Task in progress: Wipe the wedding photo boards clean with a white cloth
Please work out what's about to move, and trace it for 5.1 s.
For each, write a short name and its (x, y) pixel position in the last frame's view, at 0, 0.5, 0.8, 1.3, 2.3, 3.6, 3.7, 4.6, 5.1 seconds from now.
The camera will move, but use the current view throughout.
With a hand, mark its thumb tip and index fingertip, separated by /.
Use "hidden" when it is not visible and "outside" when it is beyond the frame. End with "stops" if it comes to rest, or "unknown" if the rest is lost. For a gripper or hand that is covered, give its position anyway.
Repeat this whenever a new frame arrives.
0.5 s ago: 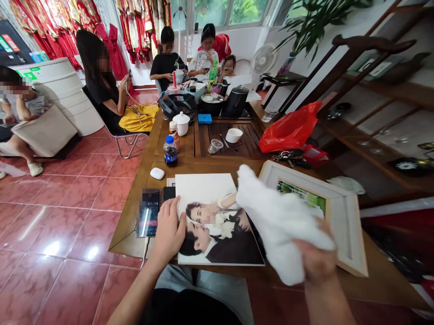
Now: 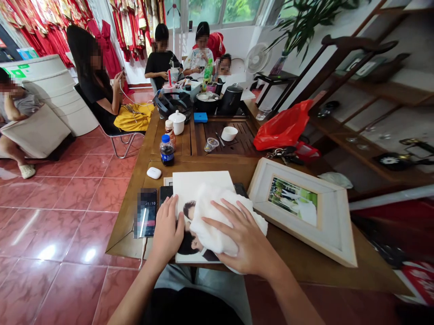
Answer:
white cloth: (222, 221) (213, 229) (233, 223) (215, 232) (243, 231) (221, 231) (222, 231) (222, 228) (236, 229)
right hand: (221, 248)/(202, 220) (214, 267)/(192, 233) (230, 244)/(212, 217) (216, 273)/(194, 236) (232, 253)/(220, 223) (212, 267)/(192, 234) (213, 265)/(195, 233) (210, 253)/(195, 225) (220, 248)/(206, 223)

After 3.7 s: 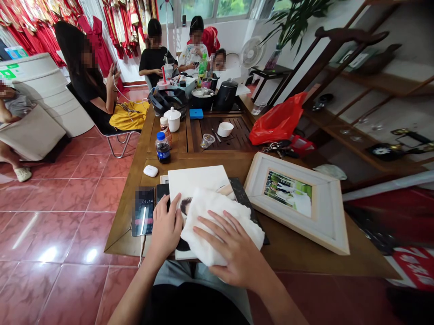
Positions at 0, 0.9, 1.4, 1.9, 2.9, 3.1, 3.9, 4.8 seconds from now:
white cloth: (218, 226) (219, 223) (232, 223) (230, 224) (224, 228) (242, 227) (243, 231) (239, 232)
right hand: (210, 260)/(192, 229) (208, 248)/(192, 221) (217, 243)/(203, 218) (215, 241)/(203, 218) (210, 241)/(198, 221) (223, 238)/(213, 217) (224, 246)/(213, 222) (218, 249)/(207, 225)

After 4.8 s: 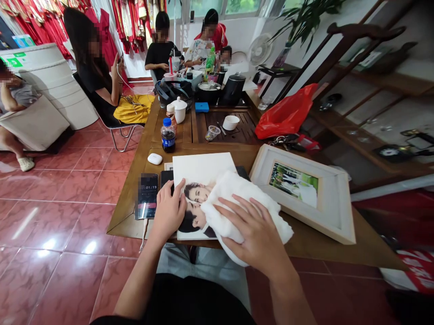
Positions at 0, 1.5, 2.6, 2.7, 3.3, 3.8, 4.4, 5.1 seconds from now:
white cloth: (244, 214) (225, 207) (224, 195) (223, 186) (226, 196) (225, 185) (232, 174) (245, 206)
right hand: (221, 231)/(212, 207) (218, 230)/(196, 209) (211, 213)/(195, 194) (209, 203)/(195, 186) (213, 215)/(197, 195) (212, 202)/(199, 184) (213, 188)/(207, 171) (229, 221)/(219, 200)

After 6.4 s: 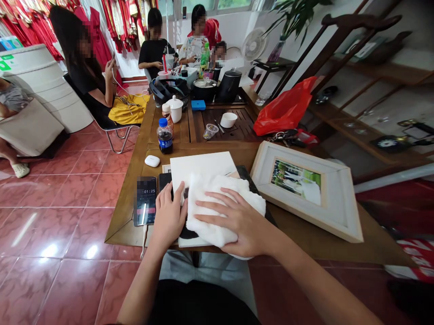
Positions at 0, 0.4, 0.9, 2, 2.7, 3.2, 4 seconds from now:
white cloth: (224, 211) (215, 182) (208, 167) (229, 198) (237, 183) (248, 213) (227, 223)
right hand: (220, 240)/(193, 219) (204, 202)/(188, 184) (192, 181)/(182, 166) (219, 219)/(200, 198) (218, 197)/(210, 179) (233, 234)/(218, 209) (219, 255)/(193, 225)

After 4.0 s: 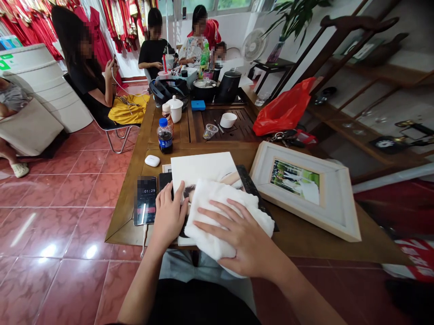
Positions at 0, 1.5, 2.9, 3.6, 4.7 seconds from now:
white cloth: (227, 222) (238, 186) (220, 182) (212, 174) (227, 202)
right hand: (218, 253)/(193, 224) (218, 199)/(208, 181) (208, 201)/(193, 182) (196, 187)/(187, 170) (216, 223)/(197, 200)

